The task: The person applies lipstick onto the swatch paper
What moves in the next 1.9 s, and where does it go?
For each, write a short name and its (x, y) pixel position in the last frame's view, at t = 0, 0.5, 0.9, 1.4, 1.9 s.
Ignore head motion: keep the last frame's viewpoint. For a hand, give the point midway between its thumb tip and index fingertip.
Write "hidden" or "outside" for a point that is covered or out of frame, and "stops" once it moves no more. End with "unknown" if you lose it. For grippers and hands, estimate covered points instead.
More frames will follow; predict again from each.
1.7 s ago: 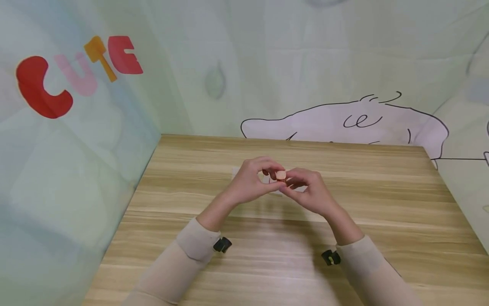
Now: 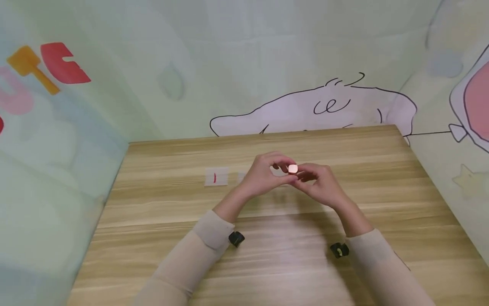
rose-gold square lipstick tube: (293, 169) (299, 169) stops
left hand: (287, 172) (294, 171) stops
right hand: (280, 177) (287, 175) (290, 174) stops

